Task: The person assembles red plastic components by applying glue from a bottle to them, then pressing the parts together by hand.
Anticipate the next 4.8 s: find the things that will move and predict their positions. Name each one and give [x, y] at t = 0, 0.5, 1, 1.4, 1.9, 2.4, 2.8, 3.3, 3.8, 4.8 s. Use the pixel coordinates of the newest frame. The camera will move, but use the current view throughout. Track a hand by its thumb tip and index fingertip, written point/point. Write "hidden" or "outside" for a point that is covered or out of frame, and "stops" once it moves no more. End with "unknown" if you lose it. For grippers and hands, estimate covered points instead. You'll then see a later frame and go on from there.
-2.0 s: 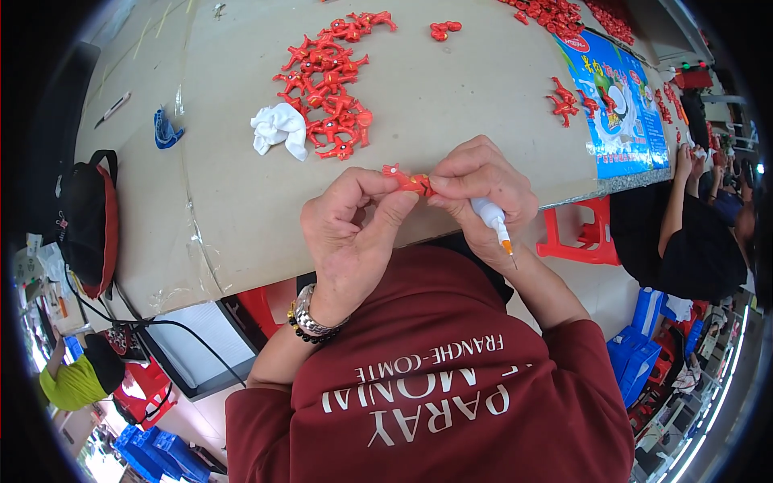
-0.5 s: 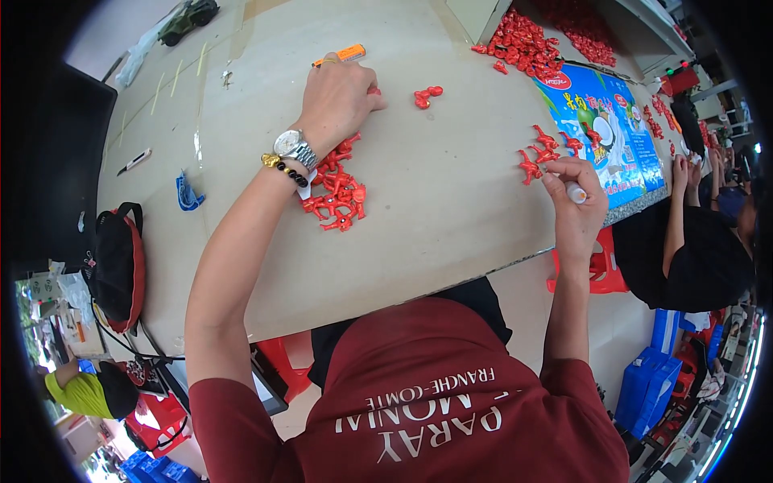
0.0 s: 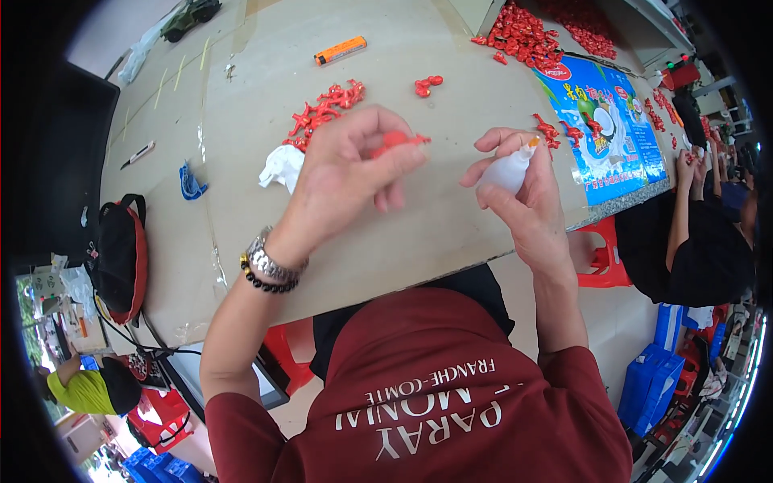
white glue bottle with orange needle tip: [505, 175] [459, 203] [448, 204] [443, 211] [472, 207] [471, 231] [453, 238] [449, 238] [450, 236] [454, 232]
red plastic figurine body: [397, 142] [387, 226] [387, 219] [417, 220] [400, 224] [374, 222] stops
left hand: [415, 150]/[403, 144] [408, 231]/[402, 222] [387, 225]/[379, 207] [377, 219]/[384, 211] [377, 222]/[397, 206] [362, 218]/[387, 210] [359, 215]/[397, 208] [368, 219]/[400, 212] [371, 219]/[401, 212] [367, 217]/[388, 218]
right hand: [483, 188]/[496, 147] [448, 223]/[448, 181] [433, 220]/[442, 182] [422, 226]/[427, 190] [452, 228]/[459, 178] [460, 249]/[477, 218] [440, 255]/[453, 231] [437, 254]/[449, 230] [440, 250]/[450, 227] [444, 244]/[455, 224]

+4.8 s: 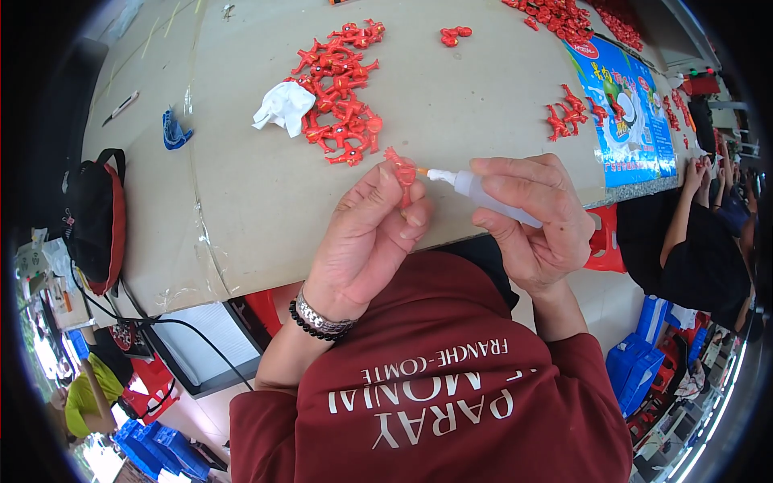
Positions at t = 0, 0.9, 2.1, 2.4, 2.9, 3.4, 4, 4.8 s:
white glue bottle with orange needle tip: [488, 194] [490, 205] [484, 207] [479, 210] [477, 211] [539, 138] [540, 74] [492, 59]
red plastic figurine body: [402, 174] [392, 171] [390, 169] [397, 171] [399, 171] [395, 172] [384, 170] [391, 176]
red plastic figurine head: [449, 41] [449, 41] [449, 41] [449, 41] [449, 41] [449, 41] [449, 41] [457, 65]
left hand: [381, 169]/[406, 171] [386, 173]/[395, 159] [373, 169]/[402, 164] [374, 166]/[410, 169] [378, 165]/[411, 168] [380, 170]/[412, 166] [371, 167]/[400, 165] [373, 170]/[405, 170]
right hand: [472, 207]/[494, 185] [474, 216]/[497, 198] [468, 222]/[492, 199] [462, 225]/[484, 201] [460, 228]/[482, 204] [516, 151]/[542, 109] [500, 71]/[512, 53] [463, 71]/[467, 60]

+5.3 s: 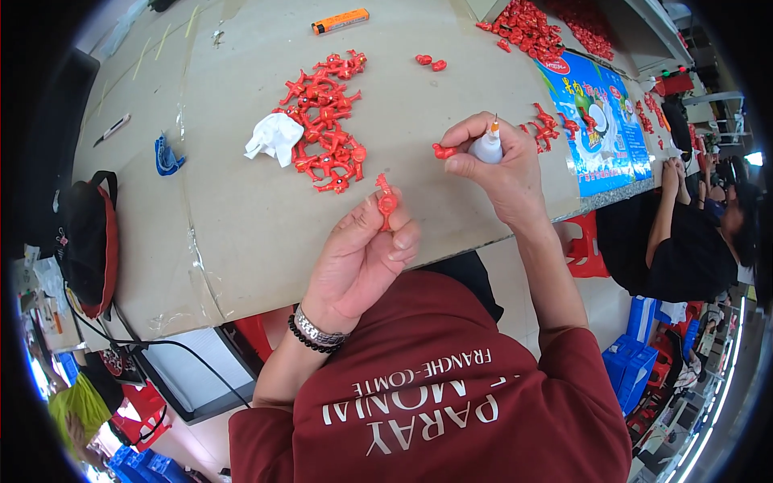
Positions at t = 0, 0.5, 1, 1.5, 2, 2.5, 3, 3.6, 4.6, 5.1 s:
white glue bottle with orange needle tip: [488, 145] [481, 165] [478, 165] [480, 182] [476, 196] [475, 198] [473, 197] [474, 202] [469, 201] [466, 230]
red plastic figurine body: [386, 202] [390, 201] [389, 203] [391, 205] [396, 206] [404, 208] [408, 210] [411, 208] [393, 202] [390, 210]
red plastic figurine head: [443, 151] [442, 170] [436, 182] [418, 200] [410, 211] [413, 210] [418, 210] [423, 207] [417, 195] [410, 210]
left hand: [367, 198]/[395, 193] [373, 201]/[398, 197] [370, 204]/[393, 196] [372, 202]/[395, 201] [388, 212]/[395, 203] [397, 216]/[397, 208] [404, 218]/[402, 211] [409, 216]/[407, 209] [377, 200]/[395, 192] [395, 216]/[400, 210]
right hand: [445, 166]/[452, 145] [444, 178]/[437, 152] [430, 195]/[449, 163] [432, 202]/[436, 183] [429, 206]/[430, 196] [429, 205]/[434, 199] [419, 213]/[433, 207] [420, 217]/[434, 203] [424, 199]/[428, 188] [417, 217]/[421, 205]

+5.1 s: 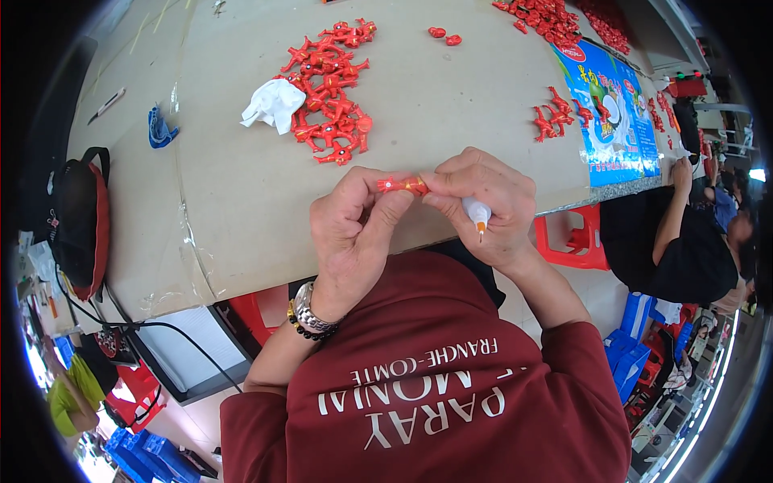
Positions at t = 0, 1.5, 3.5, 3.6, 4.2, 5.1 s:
white glue bottle with orange needle tip: [477, 210] [462, 202] [460, 190] [461, 188] [467, 172] [568, 145]
red plastic figurine body: [396, 185] [399, 178] [392, 169] [391, 168] [396, 171] [523, 129]
red plastic figurine head: [420, 185] [419, 182] [413, 174] [412, 174] [415, 172] [536, 128]
left hand: [401, 192]/[406, 186] [403, 184]/[403, 189] [400, 176]/[394, 179] [399, 176]/[394, 180] [381, 165]/[386, 190] [362, 144]/[345, 141]
right hand: [425, 194]/[429, 181] [420, 192]/[430, 183] [419, 183]/[426, 173] [420, 182]/[426, 172] [416, 178]/[414, 163] [537, 130]/[536, 127]

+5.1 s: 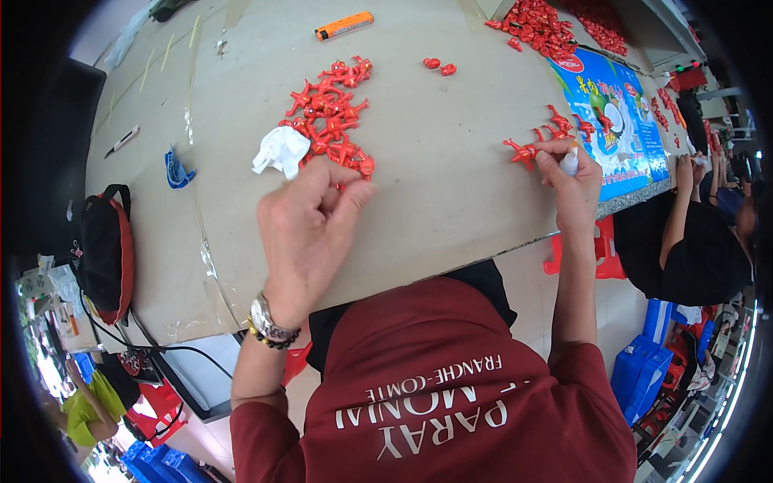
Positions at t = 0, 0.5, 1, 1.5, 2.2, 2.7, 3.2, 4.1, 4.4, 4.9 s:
white glue bottle with orange needle tip: [569, 163] [581, 162] [552, 165] [490, 162] [466, 222] [486, 204] [450, 219] [438, 218] stops
red plastic figurine body: [358, 70] [358, 70] [376, 106] [401, 157] [396, 203] [375, 209] [378, 215] stops
left hand: [365, 184]/[349, 183] [351, 60]/[347, 53] [361, 66]/[348, 65] [382, 152]/[394, 152] [382, 199]/[405, 191] [352, 205]/[383, 204] [358, 203]/[383, 219] [364, 207]/[390, 219] [364, 207]/[389, 222] [360, 203]/[383, 216]
right hand: [537, 152]/[536, 148] [554, 150]/[557, 139] [517, 158]/[515, 143] [459, 178]/[470, 133] [416, 227]/[428, 216] [474, 215]/[479, 183] [458, 231]/[466, 214] [469, 228]/[456, 212] stops

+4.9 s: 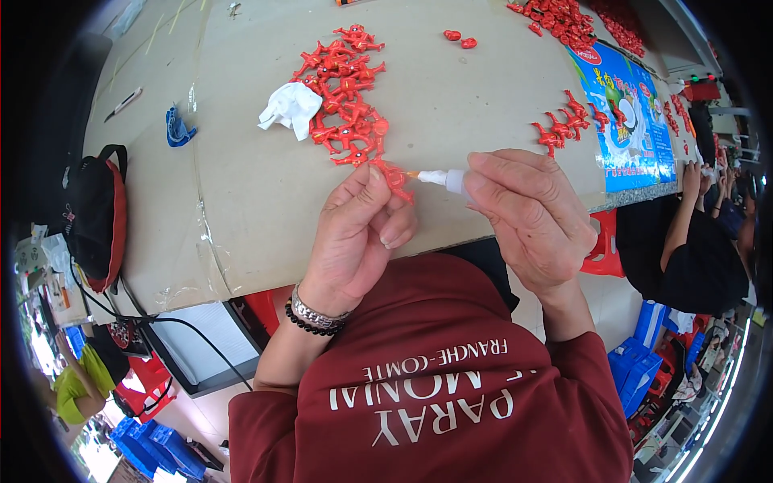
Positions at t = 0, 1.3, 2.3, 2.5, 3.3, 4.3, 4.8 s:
white glue bottle with orange needle tip: [458, 181] [458, 181] [455, 187] [454, 188] [453, 187] [507, 35] [510, 55]
red plastic figurine body: [393, 179] [388, 172] [381, 166] [383, 166] [395, 175] [379, 175] [380, 172]
red plastic figurine head: [469, 43] [469, 43] [469, 43] [469, 43] [469, 43] [469, 43] [478, 63]
left hand: [372, 164]/[396, 180] [377, 168]/[394, 162] [370, 167]/[385, 152] [372, 166]/[387, 152] [380, 172]/[402, 164] [363, 173]/[385, 176] [365, 173]/[384, 169]
right hand: [487, 199]/[480, 175] [487, 199]/[481, 175] [479, 202]/[476, 183] [473, 202]/[475, 183] [482, 200]/[473, 181] [490, 46]/[493, 40] [476, 65]/[472, 54]

